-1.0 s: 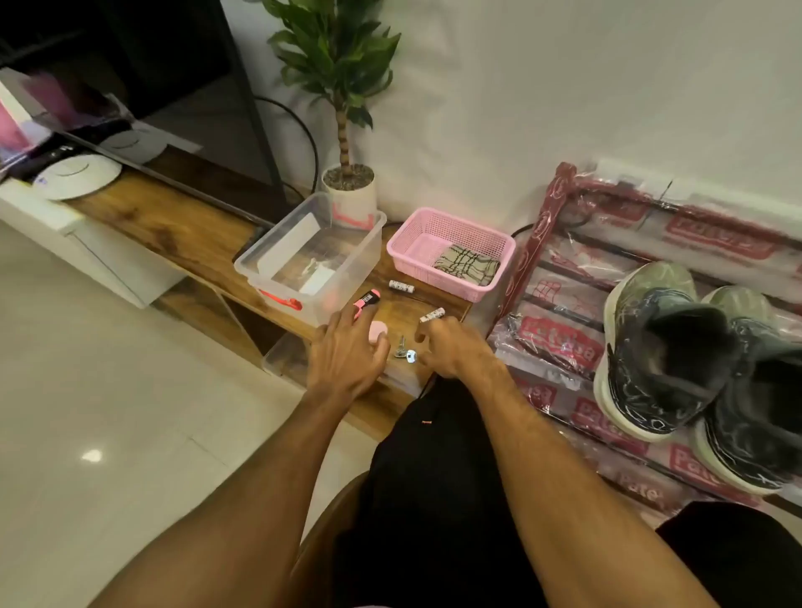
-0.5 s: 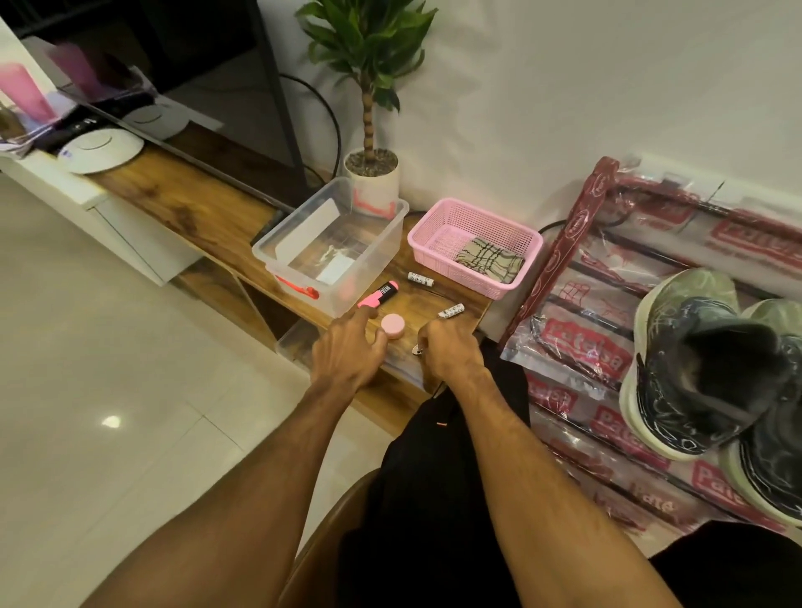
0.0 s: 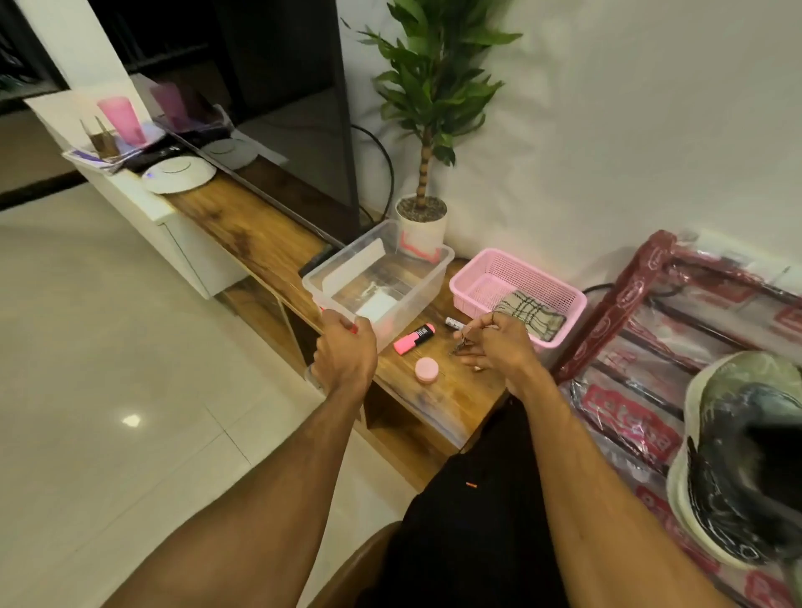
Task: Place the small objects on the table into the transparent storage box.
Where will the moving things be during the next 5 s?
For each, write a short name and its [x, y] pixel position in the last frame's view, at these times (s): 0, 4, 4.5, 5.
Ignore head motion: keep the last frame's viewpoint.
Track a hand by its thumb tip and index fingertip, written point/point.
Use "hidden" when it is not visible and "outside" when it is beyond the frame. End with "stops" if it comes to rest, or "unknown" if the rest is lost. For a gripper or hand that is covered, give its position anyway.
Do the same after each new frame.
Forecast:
transparent storage box with red latches: [378, 281] [357, 275] [373, 276] [375, 276]
pink highlighter: [415, 338] [415, 338] [426, 330] [436, 322]
keys with keychain: [466, 345] [377, 316] stops
left hand: [361, 316]/[347, 320] [337, 299]/[338, 307] stops
right hand: [469, 332]/[467, 330] [381, 273]/[372, 271] unknown

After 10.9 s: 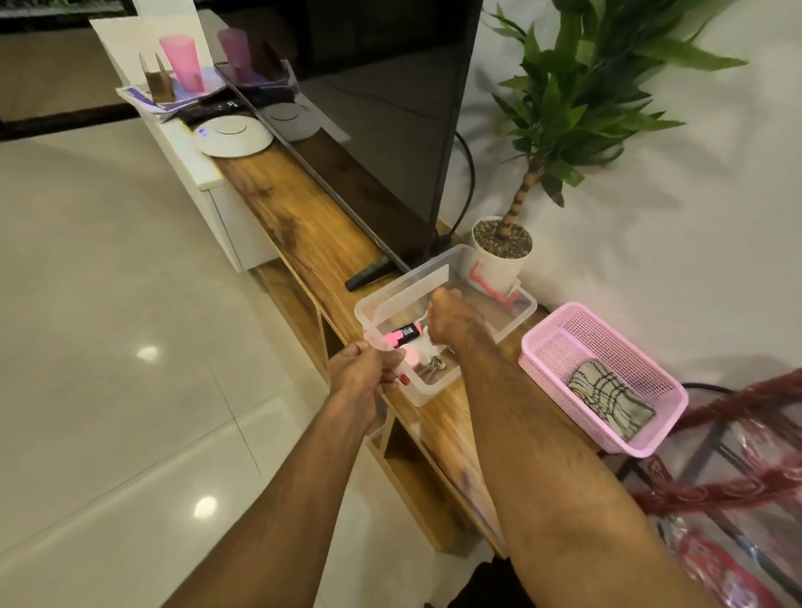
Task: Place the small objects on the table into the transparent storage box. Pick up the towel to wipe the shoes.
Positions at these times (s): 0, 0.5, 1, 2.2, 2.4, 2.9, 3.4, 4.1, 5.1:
checkered towel: [610, 397] [610, 397] [610, 397] [588, 383] [580, 376] [574, 375] [595, 365] [642, 368] outside
left hand: [405, 357]/[391, 350] [405, 354]/[387, 349] [409, 365]/[386, 359] [573, 422]/[578, 400] [570, 409]/[582, 378] [566, 399]/[573, 383] [564, 399]/[576, 379] [600, 382]/[605, 366] outside
right hand: [433, 319]/[435, 306] [444, 308]/[445, 305] [509, 359]/[505, 349] [633, 419]/[624, 387] [604, 405]/[610, 384] [599, 401]/[600, 379] [615, 384]/[619, 370] [683, 400]/[694, 384] unknown

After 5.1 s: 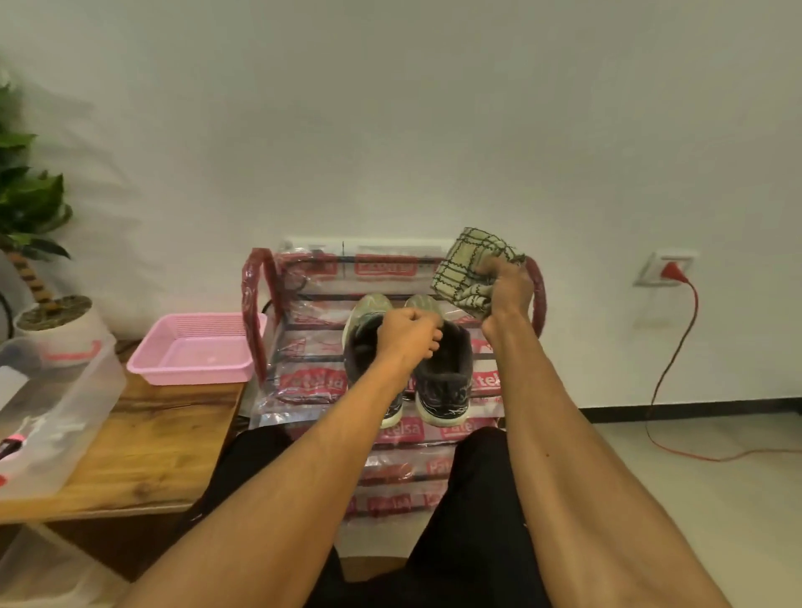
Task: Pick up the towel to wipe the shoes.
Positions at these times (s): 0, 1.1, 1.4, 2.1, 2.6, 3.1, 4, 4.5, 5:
checkered towel: [474, 271] [509, 331] [521, 285] [404, 233] [337, 265] [349, 294] [371, 288] [357, 313] [370, 287]
grey-green sneaker: [442, 367] [448, 359] [466, 323] [372, 260] [318, 283] [339, 303] [349, 308] [342, 294] [355, 307]
left hand: [436, 320]/[440, 326] [480, 334]/[471, 334] [476, 316]/[474, 308] [371, 265]/[384, 237] [313, 303]/[323, 270] [331, 332]/[345, 299] [346, 336]/[358, 301] [338, 341]/[353, 307] [308, 282]/[351, 275]
right hand: [471, 273]/[478, 263] [504, 324]/[520, 315] [513, 280]/[531, 267] [380, 238]/[401, 210] [330, 285]/[331, 238] [333, 304]/[338, 280] [352, 291]/[369, 270] [331, 319]/[349, 303] [349, 287]/[363, 268]

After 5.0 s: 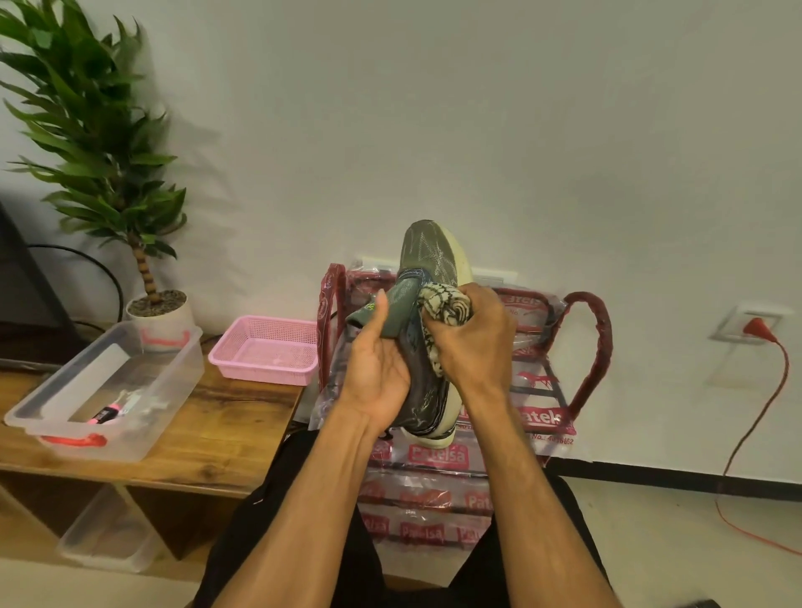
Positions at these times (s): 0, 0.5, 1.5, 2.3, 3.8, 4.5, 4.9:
checkered towel: [444, 308] [457, 326] [474, 320] [472, 297] [470, 309] [468, 319] [478, 306]
grey-green sneaker: [424, 326] [422, 326] [426, 306] [432, 316] [430, 319] [437, 303] [438, 299]
left hand: [389, 298]/[427, 296] [391, 323]/[415, 314] [388, 331]/[416, 314] [393, 323]/[423, 309] [388, 324]/[414, 309] [387, 299]/[434, 301] [390, 302]/[439, 303]
right hand: [424, 306]/[438, 290] [435, 319]/[450, 307] [449, 317]/[471, 294] [453, 300]/[470, 279] [449, 317]/[462, 299] [445, 324]/[460, 301] [454, 310]/[469, 284]

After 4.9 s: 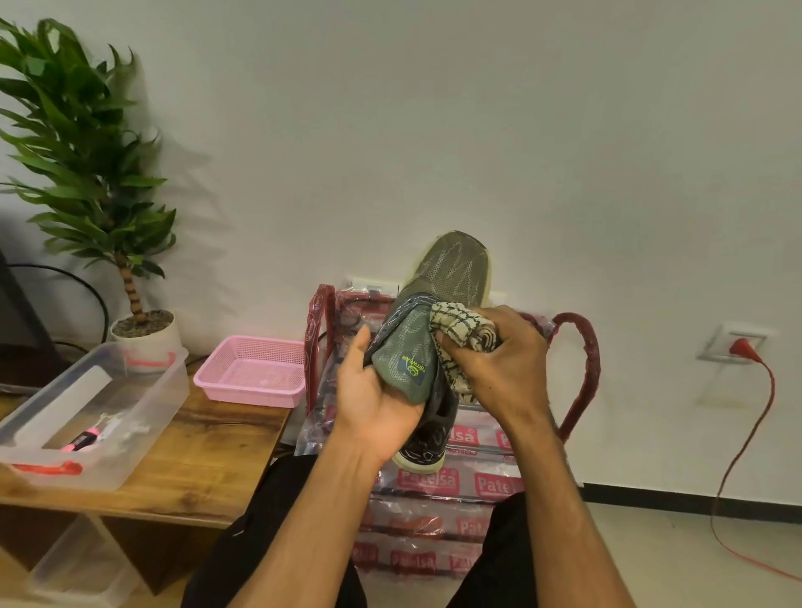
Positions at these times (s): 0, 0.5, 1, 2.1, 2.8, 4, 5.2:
checkered towel: [462, 331] [460, 333] [468, 336] [437, 347] [433, 349] [431, 357] [440, 331]
left hand: [375, 326]/[425, 327] [397, 328]/[437, 326] [374, 337]/[422, 336] [394, 329]/[438, 327] [389, 333]/[433, 332] [386, 322]/[432, 319] [379, 321]/[424, 315]
right hand: [439, 335]/[454, 309] [439, 334]/[454, 311] [446, 337]/[467, 309] [422, 357]/[428, 339] [414, 359]/[420, 340] [407, 365]/[411, 343] [442, 349]/[430, 302]

